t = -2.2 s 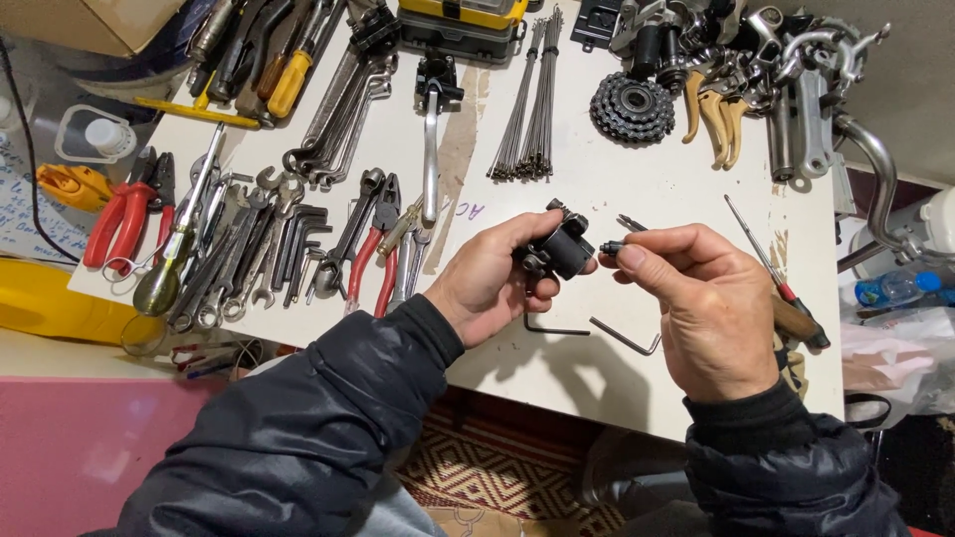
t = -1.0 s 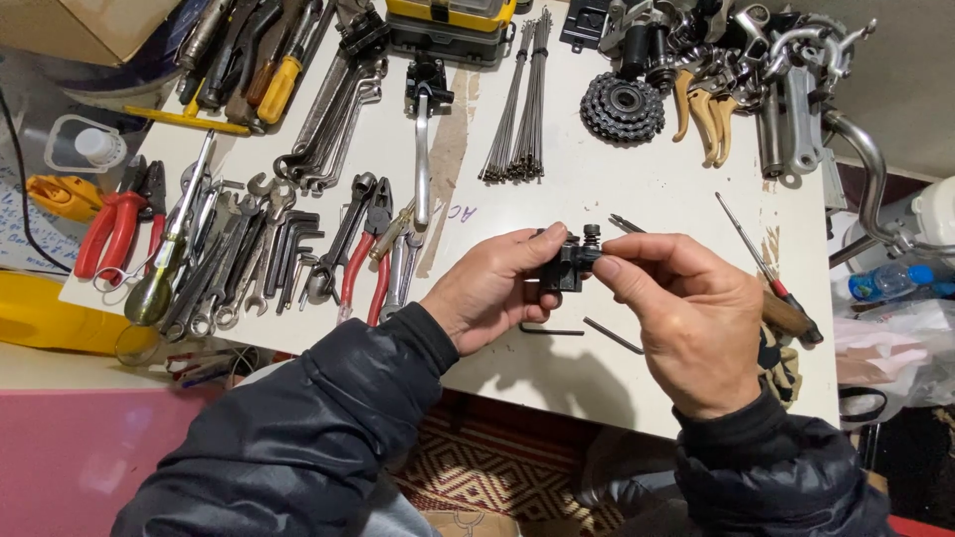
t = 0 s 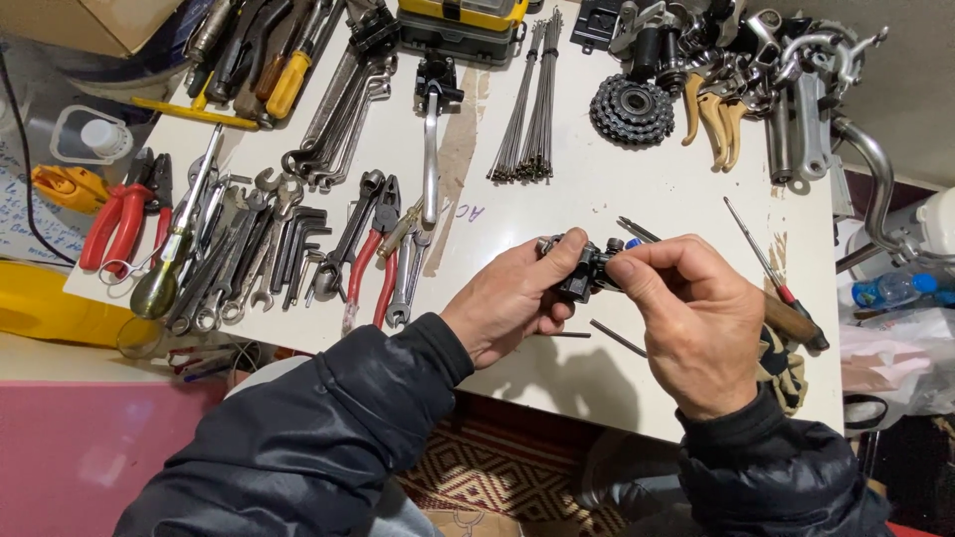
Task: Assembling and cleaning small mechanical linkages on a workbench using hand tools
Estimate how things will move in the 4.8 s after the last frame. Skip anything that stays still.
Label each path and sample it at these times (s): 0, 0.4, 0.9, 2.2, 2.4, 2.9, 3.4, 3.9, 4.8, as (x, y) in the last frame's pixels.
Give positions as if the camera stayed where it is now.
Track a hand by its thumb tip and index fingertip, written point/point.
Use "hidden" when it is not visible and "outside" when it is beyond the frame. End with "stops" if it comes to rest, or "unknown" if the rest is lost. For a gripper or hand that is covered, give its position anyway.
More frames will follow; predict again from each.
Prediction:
left hand: (581, 229)/(578, 266) (583, 228)/(580, 264) (586, 225)/(584, 270) (591, 226)/(584, 266) (590, 223)/(584, 265) (587, 228)/(579, 263) (589, 229)/(578, 261) (593, 243)/(580, 236) (600, 240)/(583, 271)
right hand: (615, 260)/(618, 262) (623, 255)/(630, 274) (621, 248)/(629, 265) (632, 263)/(628, 266) (625, 268)/(638, 250) (628, 269)/(625, 270) (634, 265)/(635, 257) (628, 267)/(624, 262) (637, 274)/(636, 275)

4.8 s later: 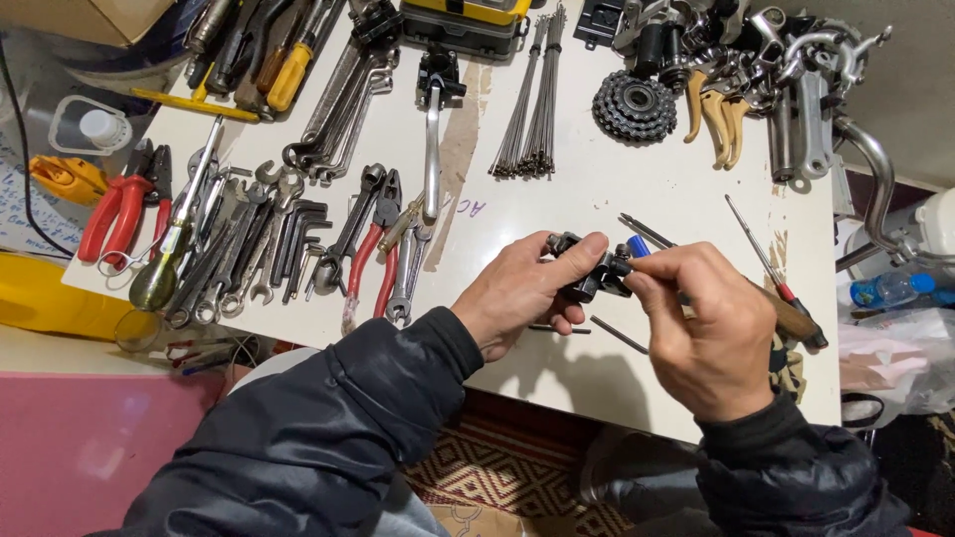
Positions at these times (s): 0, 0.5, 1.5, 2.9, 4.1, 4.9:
black metal clamp bracket: (592, 270) (592, 260) (598, 267) (614, 262) (612, 277) (614, 265)
small black barrel adjuster screw: (621, 270) (625, 261) (631, 269) (649, 286) (645, 281) (649, 292)
left hand: (603, 234)/(585, 266) (604, 228)/(587, 257) (607, 238)/(591, 259) (628, 257)/(613, 249) (626, 246)/(616, 280) (631, 271)/(617, 251)
right hand: (639, 269)/(638, 270) (640, 266)/(632, 257) (647, 275)/(642, 266) (657, 282)/(648, 315) (658, 289)/(659, 276) (661, 297)/(655, 301)

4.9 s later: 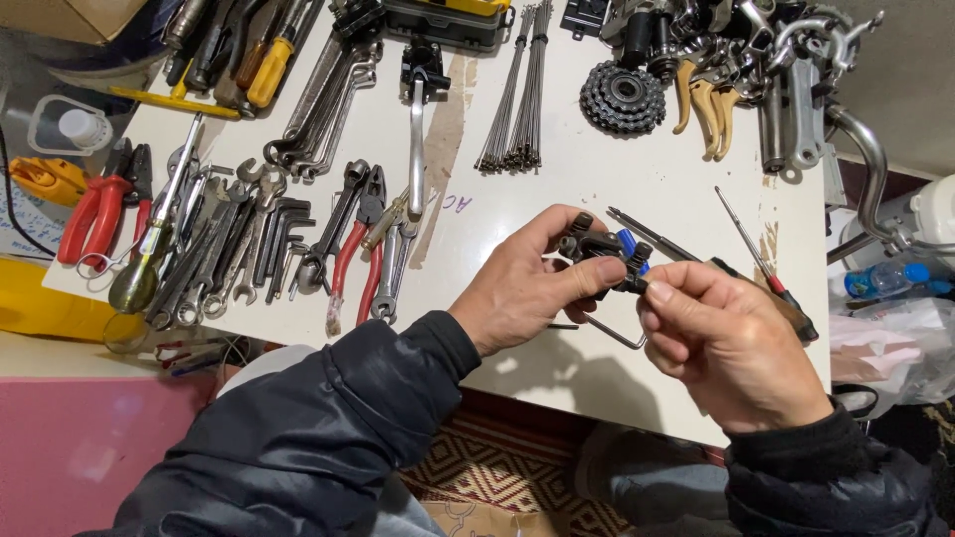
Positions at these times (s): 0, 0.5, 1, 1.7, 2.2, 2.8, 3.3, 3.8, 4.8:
black metal clamp bracket: (603, 258) (605, 270) (609, 259) (602, 304) (595, 283) (591, 285) (583, 276) (589, 283) (561, 270)
small black barrel adjuster screw: (639, 285) (634, 280) (644, 282) (637, 307) (626, 303) (622, 301) (617, 285) (623, 287) (591, 265)
left hand: (619, 264)/(606, 244) (618, 263)/(605, 266) (617, 258)/(604, 250) (625, 274)/(613, 319) (616, 263)/(597, 248) (607, 261)/(611, 243) (596, 261)/(604, 250) (607, 275)/(616, 263) (589, 249)/(585, 253)
right hand: (651, 290)/(645, 294) (641, 287)/(642, 273) (647, 297)/(651, 266) (650, 306)/(663, 317) (634, 316)/(628, 309) (631, 299)/(640, 312) (627, 289)/(619, 293) (634, 295)/(640, 302) (592, 265)/(612, 292)

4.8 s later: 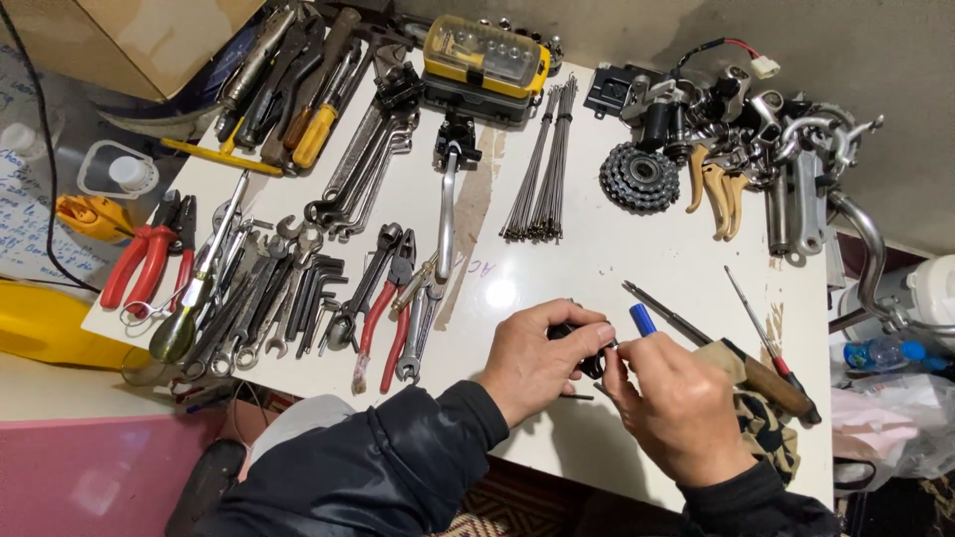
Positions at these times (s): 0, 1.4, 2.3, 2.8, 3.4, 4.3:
black metal clamp bracket: (583, 346) (610, 324) (585, 320) stops
small black barrel adjuster screw: (612, 345) (637, 322) (617, 321) stops
left hand: (611, 330)/(606, 331) (637, 314)/(631, 304) (616, 308)/(610, 301) stops
right hand: (613, 345)/(631, 372) (640, 330)/(638, 343) (616, 326)/(626, 336) (628, 323)/(626, 339) (619, 322)/(622, 334) (626, 326)/(630, 328)

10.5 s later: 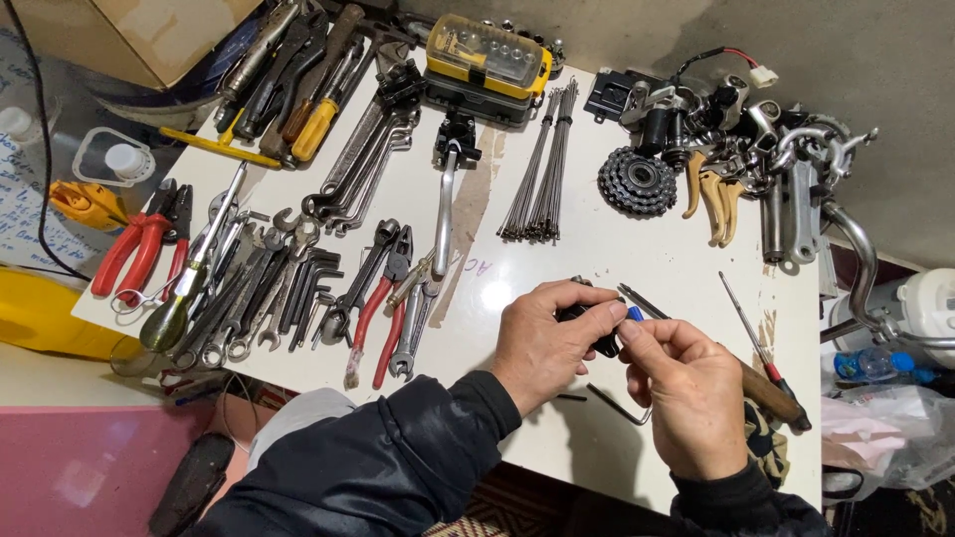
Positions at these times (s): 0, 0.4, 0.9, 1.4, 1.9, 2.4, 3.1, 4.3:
right hand: (625, 323)/(626, 336) (628, 332)/(630, 334) (631, 335)/(641, 338) (625, 332)/(632, 336) (634, 336)/(637, 338) (627, 333)/(635, 328) (629, 334)/(638, 335) (646, 329)/(632, 353)

